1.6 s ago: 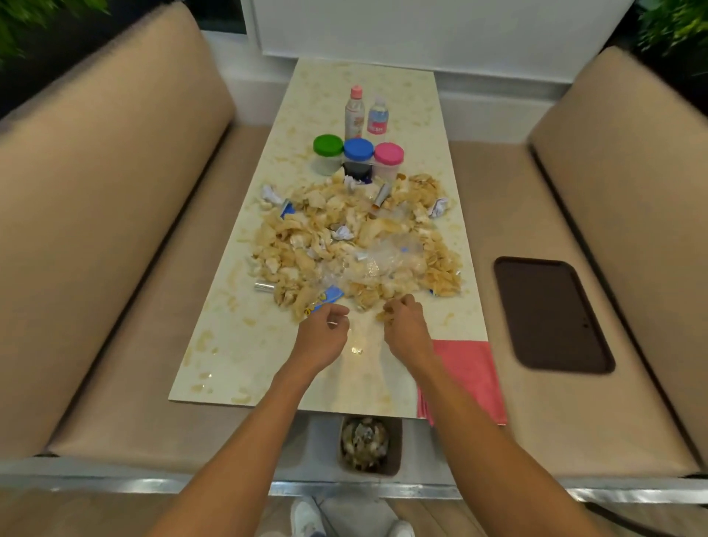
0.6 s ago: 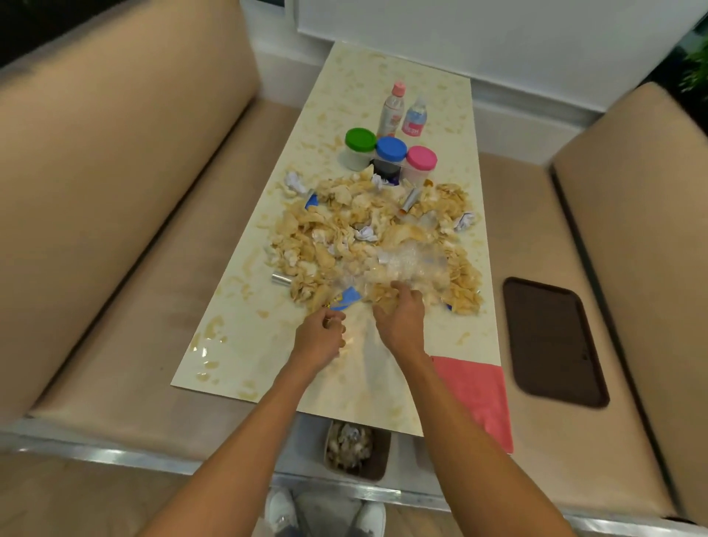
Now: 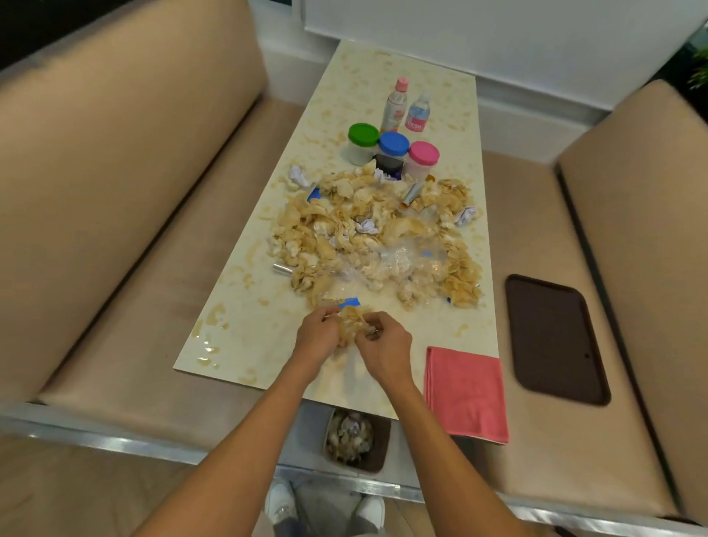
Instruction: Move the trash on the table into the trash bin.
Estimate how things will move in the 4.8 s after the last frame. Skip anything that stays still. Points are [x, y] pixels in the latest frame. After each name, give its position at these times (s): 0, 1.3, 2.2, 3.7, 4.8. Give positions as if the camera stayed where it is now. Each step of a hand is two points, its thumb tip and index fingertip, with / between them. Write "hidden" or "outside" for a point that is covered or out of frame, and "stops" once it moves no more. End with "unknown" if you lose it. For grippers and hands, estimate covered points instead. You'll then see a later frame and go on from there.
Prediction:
blue snack wrapper: [348, 303] [341, 320] [334, 328] hidden hidden
wad of stained tissues and plastic film: [351, 324] [320, 345] [331, 347] hidden hidden
left hand: [334, 316]/[345, 307] [311, 322]/[318, 322] [330, 325]/[335, 327] [327, 304]/[322, 330] [328, 318]/[322, 341]
right hand: [362, 334]/[363, 322] [355, 331]/[350, 321] [336, 350]/[329, 336] [378, 279]/[394, 260] [430, 304]/[421, 267]

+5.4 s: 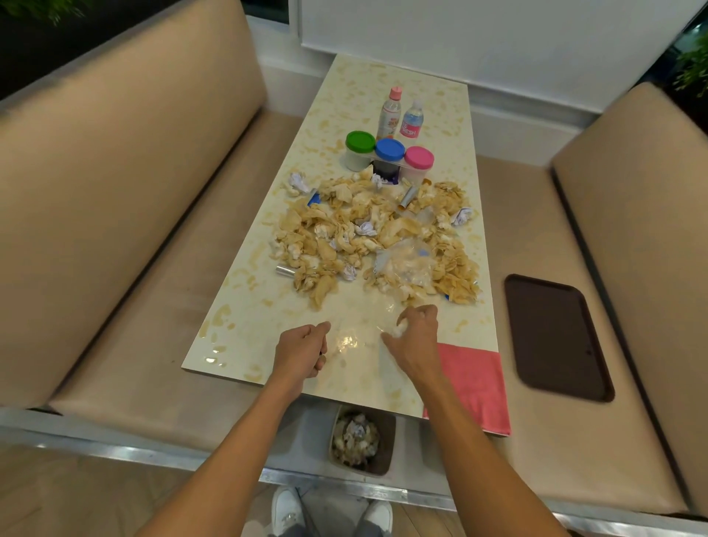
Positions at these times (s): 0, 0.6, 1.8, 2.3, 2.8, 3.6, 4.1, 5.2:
blue snack wrapper: hidden hidden hidden hidden [387, 490] [355, 446] [355, 423] hidden
wad of stained tissues and plastic film: hidden hidden hidden hidden [380, 452] [357, 430] [359, 429] hidden
crumpled whitish tissue: [410, 304] [395, 327] [328, 312] [381, 362] [440, 457] [380, 433] [362, 431] hidden
left hand: [327, 326]/[323, 347] [326, 327]/[322, 348] [284, 319]/[279, 339] [330, 353]/[326, 379] [396, 435]/[395, 463] [349, 423]/[357, 422] [355, 432]/[354, 416] [357, 450]/[363, 445]
right hand: [383, 336]/[397, 326] [385, 332]/[386, 324] [322, 320]/[328, 304] [367, 367]/[370, 358] [420, 459]/[425, 449] [371, 436]/[374, 428] [351, 452]/[373, 418] [382, 472]/[378, 445]

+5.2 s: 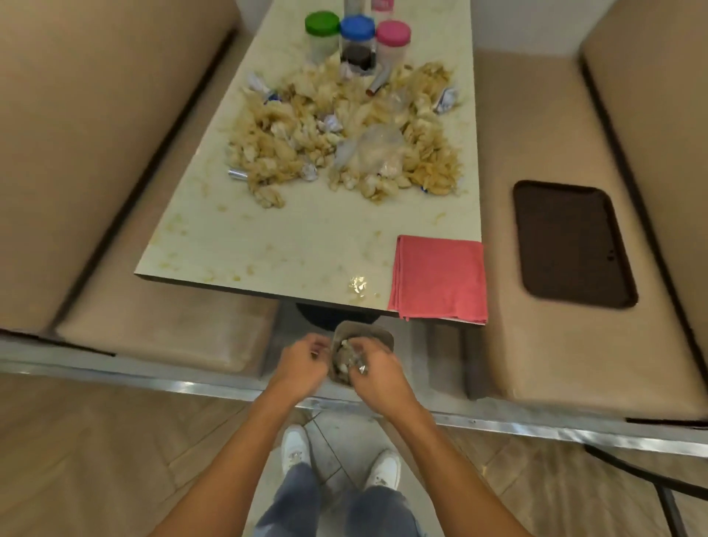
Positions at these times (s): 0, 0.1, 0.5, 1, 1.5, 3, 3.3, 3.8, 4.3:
small silver foil wrapper: [237, 175] [237, 175] [237, 175] [237, 175] [237, 175] [232, 175] [242, 194] [238, 222] [242, 227]
bunch of stained brown tissues: [268, 196] [268, 196] [268, 196] [268, 196] [264, 204] [229, 195] [233, 196] [234, 196] [235, 211]
left hand: [325, 349]/[332, 344] [319, 344]/[327, 338] [292, 277]/[302, 267] [236, 209]/[245, 201] [224, 196]/[230, 187] [213, 181]/[224, 184] [217, 164]/[238, 177] [224, 180]/[235, 181] [222, 183]/[238, 191]
right hand: [350, 368]/[347, 344] [351, 363]/[343, 340] [345, 281]/[330, 261] [284, 206]/[277, 189] [267, 215]/[261, 207] [250, 184]/[244, 177] [234, 194]/[222, 183] [239, 197]/[232, 184] [228, 193]/[218, 179]

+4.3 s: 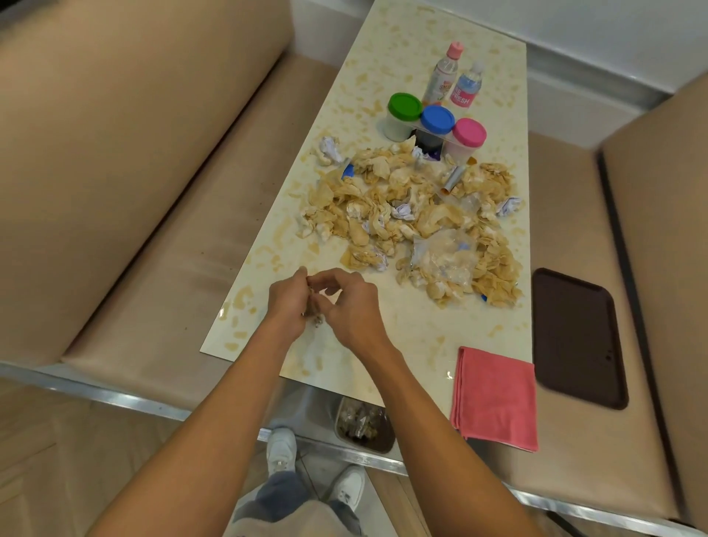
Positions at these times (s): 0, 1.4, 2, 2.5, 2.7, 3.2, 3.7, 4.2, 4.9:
bunch of stained brown tissues: [312, 301] [307, 306] [306, 298] [325, 285] [323, 290] [306, 294] [287, 293] [283, 298] [282, 303]
small white paper ball: [382, 262] [382, 262] [360, 277] [337, 292] hidden hidden hidden hidden hidden
left hand: [306, 273]/[319, 283] [300, 275]/[306, 290] [296, 268]/[306, 284] [315, 265]/[331, 276] [314, 270]/[327, 281] [300, 270]/[308, 281] [281, 268]/[286, 280] [276, 273]/[283, 287] [277, 275]/[283, 288]
right hand: [320, 295]/[312, 281] [358, 287]/[341, 270] [360, 276]/[351, 270] [328, 292]/[326, 276] [326, 293]/[320, 276] [340, 274]/[317, 255] [327, 248]/[319, 226] [328, 279]/[334, 247] [339, 291]/[328, 251]

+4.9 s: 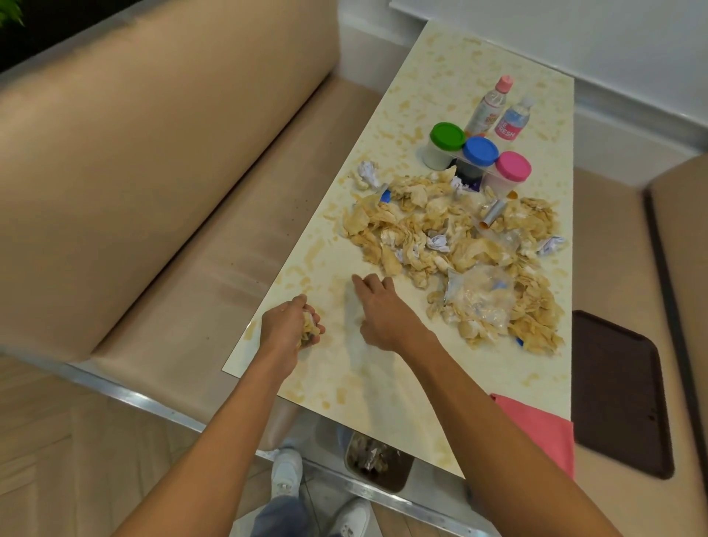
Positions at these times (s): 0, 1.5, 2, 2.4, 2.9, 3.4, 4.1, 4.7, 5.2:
bunch of stained brown tissues: [309, 329] [320, 325] [329, 344] [378, 402] outside [395, 513] [368, 443] hidden hidden
crumpled stained brown tissue: hidden [363, 273] [376, 311] [431, 416] outside [450, 532] [380, 453] hidden hidden
left hand: [306, 299]/[312, 314] [319, 300]/[325, 314] [332, 315]/[338, 331] [386, 371]/[385, 390] [441, 513]/[442, 523] [401, 494]/[402, 497] [372, 426]/[366, 429] [391, 444]/[386, 450] [410, 499]/[413, 494]
right hand: [367, 320]/[359, 277] [359, 296]/[364, 255] [380, 325]/[373, 307] [427, 405]/[424, 390] outside [445, 527]/[443, 510] [379, 461]/[385, 440] [414, 476]/[410, 461] [435, 519]/[426, 502]

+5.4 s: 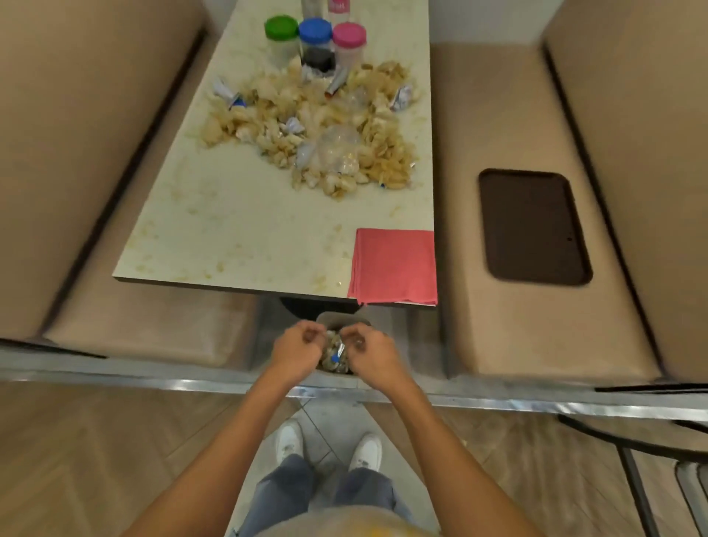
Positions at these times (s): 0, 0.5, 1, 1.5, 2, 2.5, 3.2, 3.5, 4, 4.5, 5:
clear plastic bag: [333, 150] [333, 150] [333, 150] [333, 150] [333, 150] [333, 150] [333, 150] [333, 150] [326, 130] [290, 127] [271, 157]
wad of beige tissues: hidden hidden [323, 177] [313, 189] [266, 189] [259, 187] [269, 172] [263, 180] [263, 176] [265, 166] [259, 173]
left hand: [322, 334]/[326, 330] [284, 238]/[287, 230] [280, 174]/[284, 170] [281, 170]/[288, 174] [258, 185]/[272, 182] [251, 180]/[265, 177] [263, 165]/[269, 173] [260, 159]/[266, 167] [258, 159]/[262, 164] [262, 147]/[269, 153] [261, 152]/[266, 159]
right hand: [351, 344]/[342, 334] [336, 235]/[324, 222] [334, 192]/[332, 175] [312, 196]/[314, 187] [301, 182]/[295, 167] [297, 185]/[302, 181] [284, 169]/[277, 154] [321, 147]/[337, 119] [335, 123]/[329, 120] [304, 130]/[299, 111] [266, 149]/[267, 137]

